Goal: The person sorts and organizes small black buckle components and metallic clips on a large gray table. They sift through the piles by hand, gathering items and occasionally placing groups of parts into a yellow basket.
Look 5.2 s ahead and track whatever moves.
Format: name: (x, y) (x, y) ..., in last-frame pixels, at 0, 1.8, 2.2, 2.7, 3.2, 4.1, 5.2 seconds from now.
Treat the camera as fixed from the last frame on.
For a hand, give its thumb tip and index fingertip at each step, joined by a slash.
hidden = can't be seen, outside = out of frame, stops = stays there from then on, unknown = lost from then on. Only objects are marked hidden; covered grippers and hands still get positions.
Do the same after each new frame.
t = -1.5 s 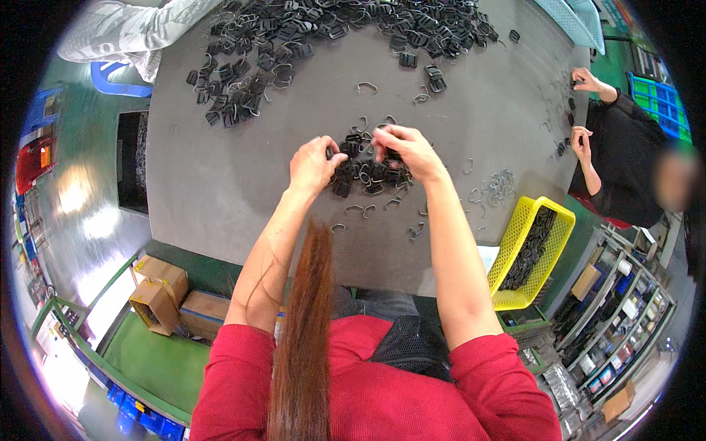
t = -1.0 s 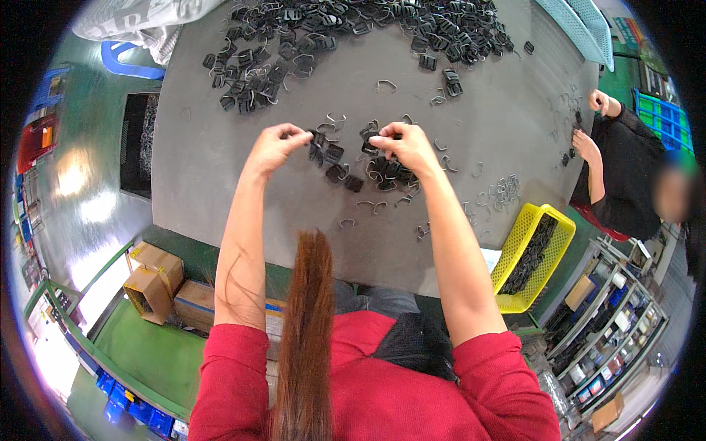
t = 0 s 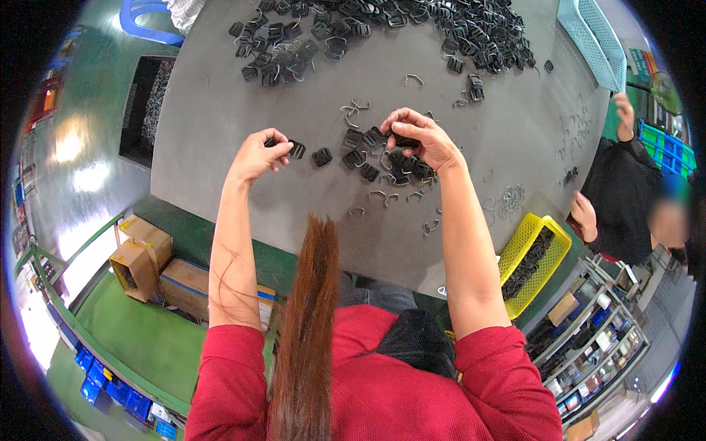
handful of black buckles: (287, 147) (354, 161) (360, 164) (497, 261) hidden hidden hidden
handful of black buckles: (404, 140) (442, 183) (466, 233) (511, 305) hidden hidden hidden
handful of black buckles: hidden hidden hidden hidden hidden (402, 147) (383, 161)
left hand: (293, 144)/(291, 144) (362, 164)/(360, 163) (348, 168)/(357, 152) (497, 271)/(497, 259) (418, 169)/(419, 149) (412, 149)/(402, 137) (393, 162)/(377, 154)
right hand: (391, 121)/(395, 127) (442, 159)/(434, 159) (465, 216)/(462, 217) (525, 294)/(522, 292) (453, 190)/(458, 183) (447, 185)/(453, 181) (434, 176)/(433, 176)

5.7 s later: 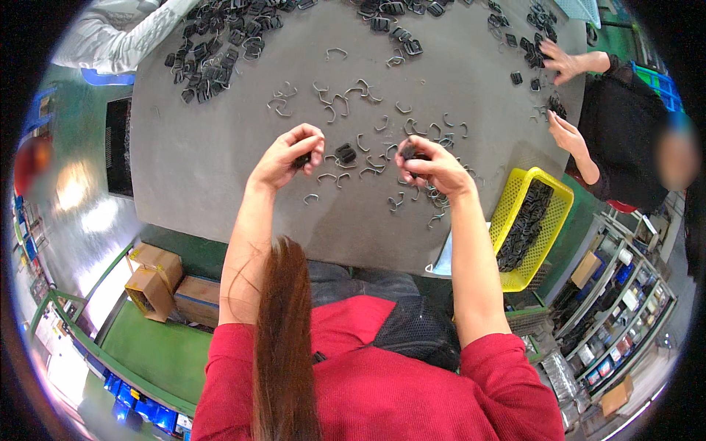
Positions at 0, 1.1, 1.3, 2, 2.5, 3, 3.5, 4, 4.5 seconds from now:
pile of metal clips: (441, 190) (441, 190) (446, 172) (292, 138) (293, 147) (296, 143) (181, 140) hidden hidden
left hand: (317, 140)/(317, 139) (431, 228)/(449, 198) (441, 203)/(455, 180) (271, 158)/(253, 138) (279, 115)/(274, 92) (363, 157)/(370, 134) (206, 142)/(202, 123) (147, 120)/(140, 104) (309, 184)/(322, 164)
right hand: (407, 162)/(399, 156) (480, 190)/(491, 178) (474, 158)/(493, 150) (326, 90)/(334, 65) (286, 126)/(278, 105) (438, 174)/(434, 162) (388, 221)/(388, 215) (340, 251)/(346, 243) (389, 315)/(392, 307)

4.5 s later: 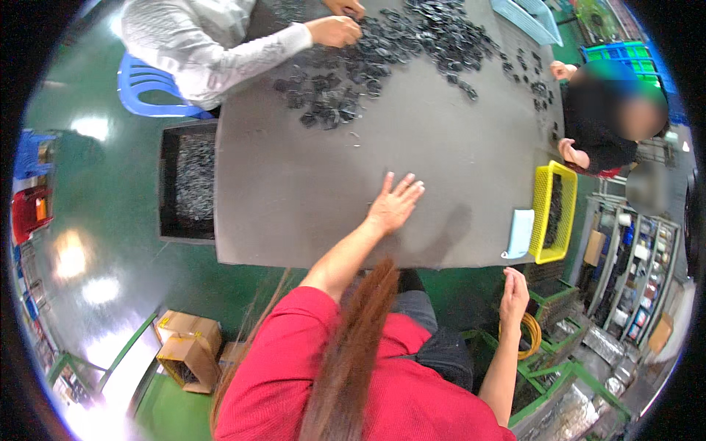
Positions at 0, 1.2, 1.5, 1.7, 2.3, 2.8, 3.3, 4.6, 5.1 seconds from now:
heap of black buckles with clips: hidden (448, 61) (445, 61) (451, 74) (457, 132) stops
handful of black buckles: hidden hidden hidden hidden hidden hidden (487, 148) (471, 158) (466, 180)
handful of black buckles: hidden hidden hidden hidden hidden (499, 172) (510, 186) (487, 172) (482, 190)
left hand: (411, 206)/(421, 187) (423, 70)/(413, 54) (435, 48)/(427, 39) (442, 76)/(435, 68) (391, 147)/(409, 135) (468, 166)/(470, 160) (491, 157)/(490, 150) (481, 158)/(474, 157) (469, 186)/(465, 175)
right hand: (510, 276)/(508, 272) (469, 60)/(477, 51) (445, 51)/(443, 41) (458, 78)/(452, 71) (496, 169)/(499, 159) (500, 183)/(504, 181) (505, 187)/(506, 185) (483, 171)/(486, 175) (472, 192)/(479, 190)

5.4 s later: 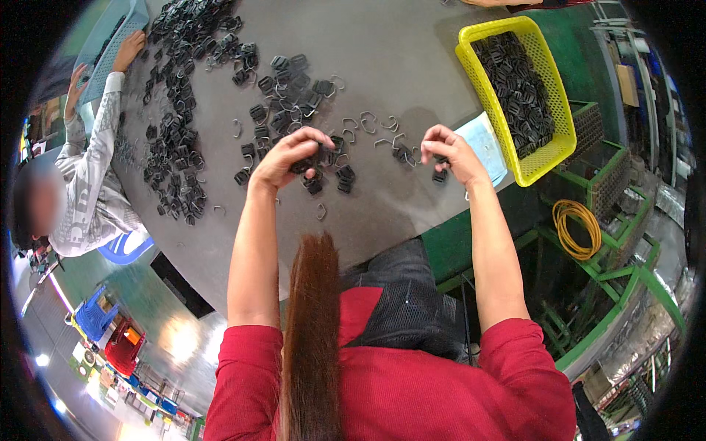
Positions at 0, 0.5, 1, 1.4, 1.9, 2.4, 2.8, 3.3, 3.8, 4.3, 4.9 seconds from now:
handful of black buckles: (304, 163) (337, 142) (308, 176) (344, 170) (440, 128) hidden hidden hidden hidden hidden hidden
handful of black buckles: (439, 158) (414, 140) (446, 179) (435, 170) (429, 175) hidden hidden hidden hidden hidden hidden
handful of black buckles: hidden hidden hidden hidden hidden hidden (309, 155) (296, 174) (283, 195) (302, 198) (256, 225)
handful of black buckles: hidden hidden hidden hidden hidden hidden (355, 173) (363, 174) (336, 153) (322, 173) (328, 185)
left hand: (315, 140)/(323, 141) (343, 146)/(327, 140) (317, 152)/(320, 155) (355, 186)/(338, 179) (445, 128)/(435, 131) (399, 103)/(382, 88) (316, 157)/(303, 155) (299, 136)/(285, 141) (294, 182)/(295, 187) (304, 193)/(306, 202) (242, 215)/(248, 210)
right hand: (425, 143)/(427, 143) (414, 138)/(421, 140) (438, 170)/(442, 167) (431, 181)/(442, 175) (424, 181)/(431, 170) (506, 90)/(515, 73) (349, 174)/(359, 164) (359, 185)/(364, 172) (328, 157)/(338, 154) (320, 173)/(321, 157) (330, 190)/(331, 175)

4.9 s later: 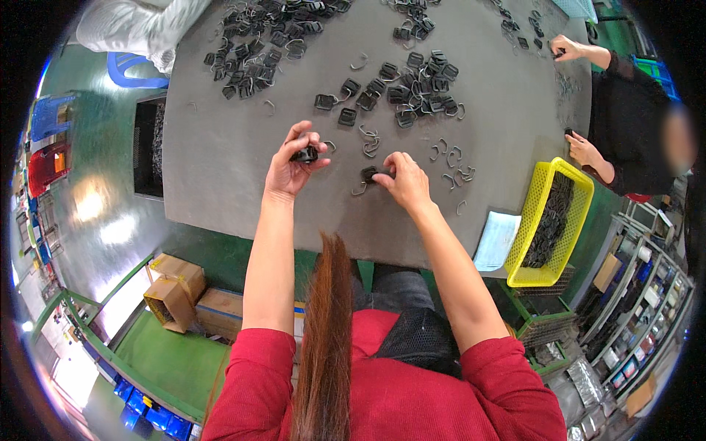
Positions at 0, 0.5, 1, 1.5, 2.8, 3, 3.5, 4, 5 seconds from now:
handful of black buckles: (304, 154) (332, 123) (355, 104) (328, 115) (281, 166) (291, 169) (307, 179) (301, 124) hidden
handful of black buckles: (377, 174) (413, 147) (378, 84) hidden (416, 118) (419, 126) (424, 135) (438, 134) (565, 228)
left hand: (301, 134)/(309, 135) (345, 120)/(348, 120) (361, 106)/(345, 105) (334, 94)/(339, 93) (289, 147)/(293, 153) (308, 159)/(295, 163) (314, 180)/(315, 176) (317, 117)/(303, 116) (565, 220)/(556, 187)
right hand: (376, 179)/(387, 169) (408, 135)/(402, 131) (369, 83)/(382, 85) (377, 104)/(388, 94) (395, 111)/(406, 111) (400, 115)/(414, 118) (408, 124)/(421, 126) (426, 114)/(425, 115) (562, 224)/(570, 221)

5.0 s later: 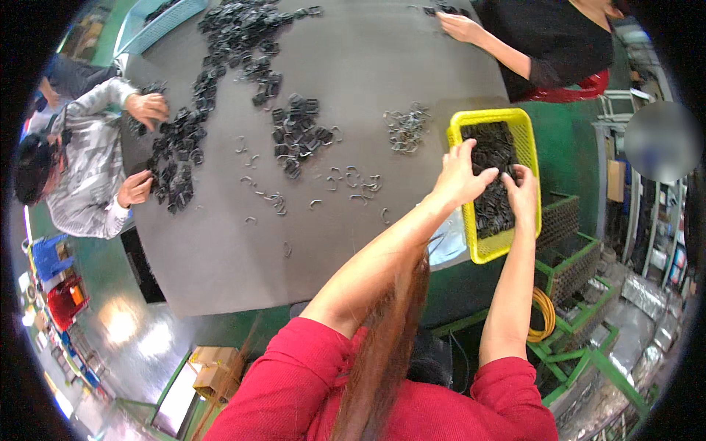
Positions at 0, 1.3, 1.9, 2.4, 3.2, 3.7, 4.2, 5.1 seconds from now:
handful of black buckles: hidden (295, 129) (239, 156) (282, 147) (262, 162) (282, 162) (264, 169) (246, 180)
handful of black buckles: hidden (335, 93) (334, 119) (316, 112) (303, 152) (414, 150) hidden hidden
left hand: (492, 173)/(469, 144) (302, 127)/(284, 127) (235, 137)/(245, 139) (291, 145)/(279, 145) (274, 155)/(265, 157) (291, 161)/(274, 162) (266, 153)/(271, 147) (245, 165)/(255, 169)
right hand: (504, 174)/(514, 166) (328, 89)/(328, 90) (322, 108)/(325, 110) (300, 123)/(311, 119) (302, 160)/(307, 141) (400, 143)/(405, 139) (437, 141)/(440, 130) (333, 120)/(338, 123)

